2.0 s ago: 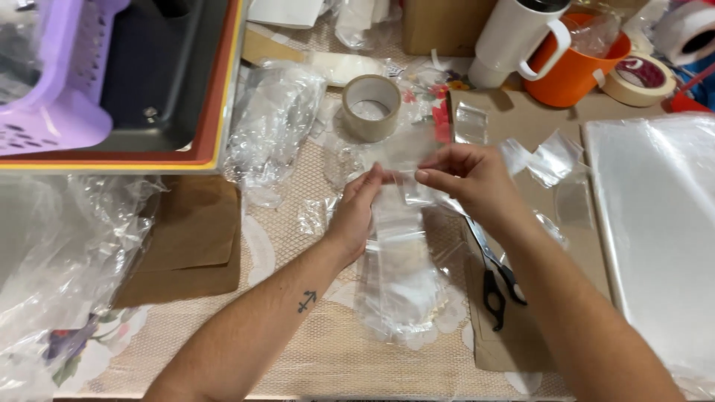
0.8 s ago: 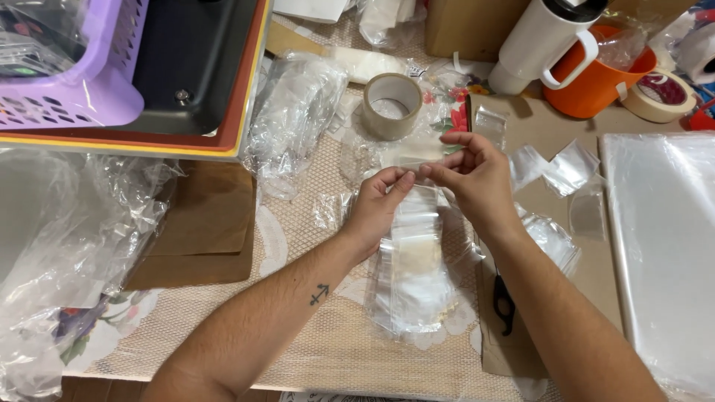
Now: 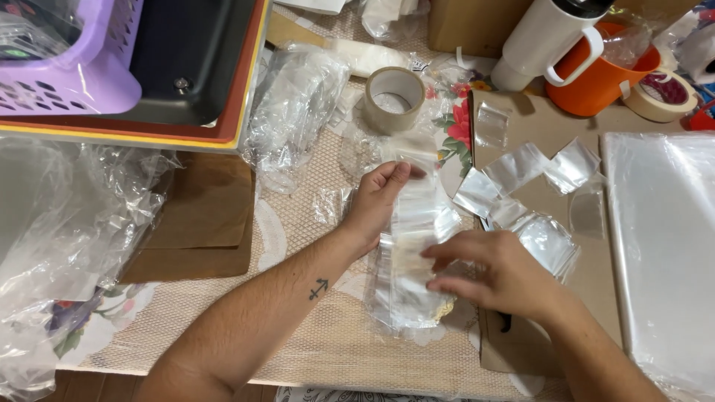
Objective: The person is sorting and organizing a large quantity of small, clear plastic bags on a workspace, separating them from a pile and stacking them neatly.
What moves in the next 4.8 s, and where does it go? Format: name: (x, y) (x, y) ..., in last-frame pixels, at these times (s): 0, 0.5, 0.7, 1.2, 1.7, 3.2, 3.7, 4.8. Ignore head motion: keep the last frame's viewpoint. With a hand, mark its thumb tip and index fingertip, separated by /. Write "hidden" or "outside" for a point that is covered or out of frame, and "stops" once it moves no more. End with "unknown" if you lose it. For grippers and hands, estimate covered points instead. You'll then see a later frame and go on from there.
stack of long narrow clear plastic bags: (411, 246) (413, 244) (415, 246) (418, 247) (412, 248) (409, 220) (380, 281) (419, 160)
left hand: (406, 159)/(420, 168) (424, 174)/(423, 165) (430, 188)/(422, 164) (427, 190)/(426, 172) (422, 184)/(412, 155) (427, 185)/(401, 95) (324, 279)/(288, 196) (361, 305)/(325, 231)
right hand: (429, 283)/(420, 256) (421, 159)/(433, 151) (432, 152)/(438, 146) (531, 170)/(557, 156) (436, 200)/(437, 180) (396, 225)/(393, 223) (389, 281)/(399, 286) (473, 167)/(475, 197)

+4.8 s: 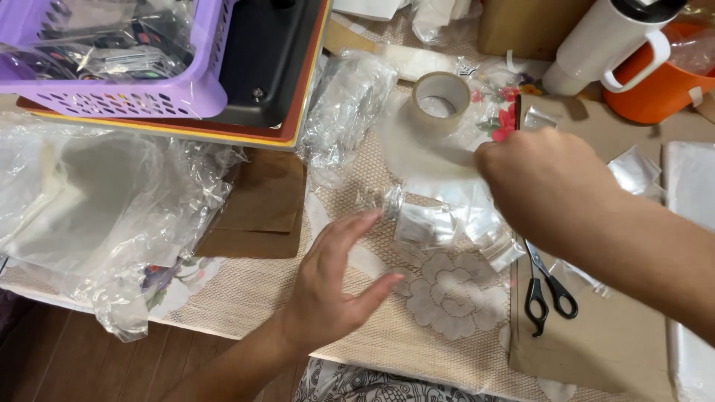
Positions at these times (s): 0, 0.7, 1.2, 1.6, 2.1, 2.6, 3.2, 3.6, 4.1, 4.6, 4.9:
stack of long narrow clear plastic bags: (464, 156) (543, 229) (473, 240) (441, 255) (430, 247) (423, 245) stops
left hand: (402, 281)/(374, 214) (457, 202)/(486, 180) (337, 171)/(433, 183) (450, 215)/(470, 204) (433, 196)/(453, 201) (431, 208)/(444, 203) (428, 208)/(442, 210) (434, 219)/(443, 207) (445, 231)/(451, 241) (447, 226)/(453, 238) (439, 211)/(457, 224)
right hand: (516, 165)/(516, 195) (504, 199)/(511, 197) (451, 237)/(479, 269) (424, 248)/(418, 252) (416, 263)/(414, 263) (446, 280)/(472, 262) (426, 292)/(413, 280) (437, 281)/(438, 245) (439, 188)/(436, 160) (452, 162)/(449, 155) (440, 192)/(443, 179)

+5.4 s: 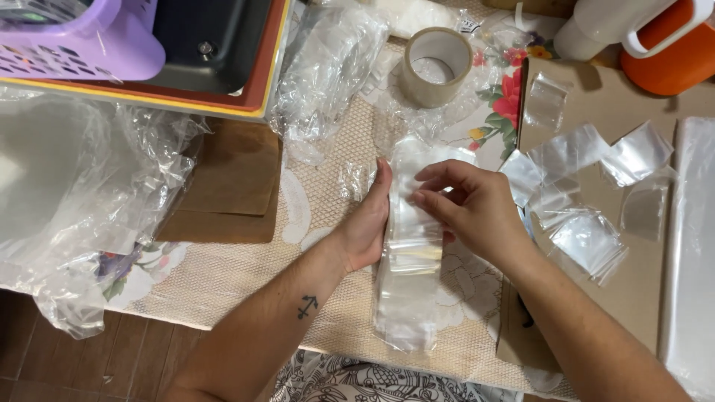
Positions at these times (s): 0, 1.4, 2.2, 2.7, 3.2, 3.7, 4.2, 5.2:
stack of long narrow clear plastic bags: (412, 246) (393, 217) (433, 265) (373, 233) (262, 219) (368, 238) (360, 229) (347, 193)
left hand: (386, 157)/(443, 181) (383, 163)/(393, 130) (411, 244)/(431, 211) (362, 186)/(369, 161) (275, 200)/(274, 171) (309, 182)/(370, 206) (281, 207)/(354, 171) (361, 171)/(374, 144)
right hand: (417, 200)/(417, 183) (397, 253)/(401, 241) (440, 251)/(425, 239) (453, 292)/(439, 271) (492, 256)/(476, 245) (323, 108)/(321, 119) (417, 220)/(423, 190) (369, 254)/(363, 226)

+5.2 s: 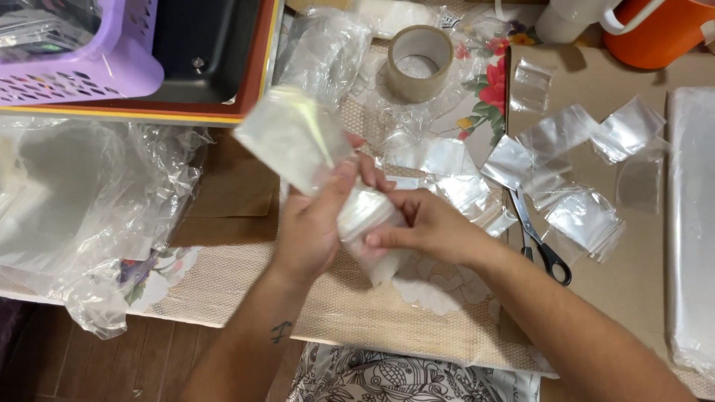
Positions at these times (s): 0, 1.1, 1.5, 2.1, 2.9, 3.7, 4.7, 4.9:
stack of long narrow clear plastic bags: (341, 188) (366, 192) (391, 242) (390, 245) (386, 245) (393, 249) stops
left hand: (349, 164)/(361, 140) (373, 158)/(382, 142) (378, 229)/(376, 206) (363, 248)/(377, 224) (329, 226)/(338, 197) (420, 303)/(408, 231) (371, 266)/(382, 223) (368, 267)/(379, 226)
right hand: (366, 244)/(361, 220) (426, 231)/(382, 221) (412, 255)/(411, 251) (406, 256)/(414, 256) (406, 255)/(423, 257) (406, 250)/(418, 258) (366, 266)/(372, 221) (384, 276)/(380, 229)

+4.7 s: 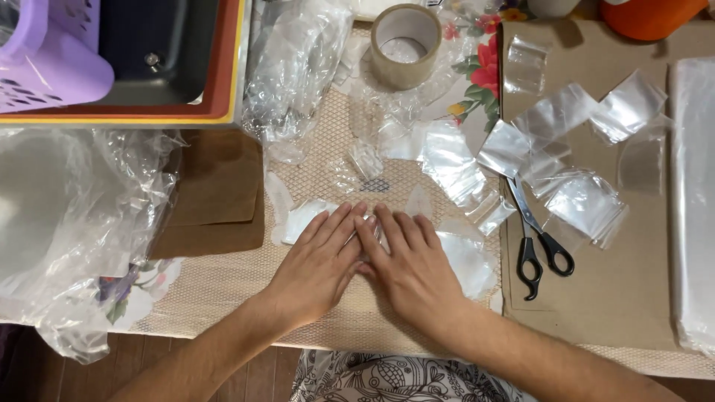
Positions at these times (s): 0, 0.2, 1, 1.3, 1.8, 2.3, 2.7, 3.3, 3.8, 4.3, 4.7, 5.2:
large clear plastic bag: hidden hidden hidden hidden hidden hidden hidden hidden hidden (77, 230) (103, 200) (250, 149)
left hand: (365, 265)/(373, 220) (361, 267)/(371, 223) (309, 242)/(324, 234) (381, 282)/(358, 257) (379, 267)/(378, 244) (402, 281)/(390, 245) (408, 278)/(407, 242) (409, 285)/(389, 236) (113, 242)/(124, 205) outside outside (113, 184)/(125, 176)
right hand: (359, 267)/(363, 219) (378, 275)/(372, 227) (395, 277)/(384, 232) (394, 274)/(384, 232) (396, 275)/(395, 235) (436, 284)/(473, 191) (568, 278)/(528, 252) (571, 278)/(524, 251) (241, 247)/(234, 225) (113, 248)/(89, 220) (145, 221)/(146, 220) (331, 83)/(320, 90)

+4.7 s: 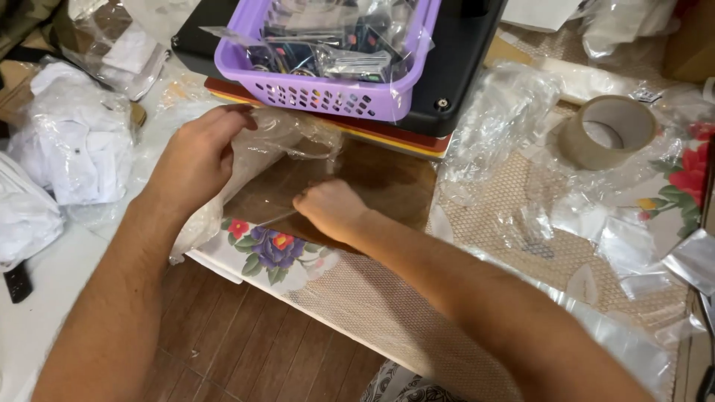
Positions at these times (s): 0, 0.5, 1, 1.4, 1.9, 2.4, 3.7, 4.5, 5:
large clear plastic bag: (288, 184) (495, 194) (701, 250) outside outside outside outside outside outside
left hand: (229, 137)/(250, 132) (355, 183)/(357, 179) (617, 178)/(610, 164) (706, 173)/(679, 117) outside outside outside outside outside
right hand: (307, 210)/(307, 210) (595, 163)/(570, 164) outside outside outside outside outside outside outside

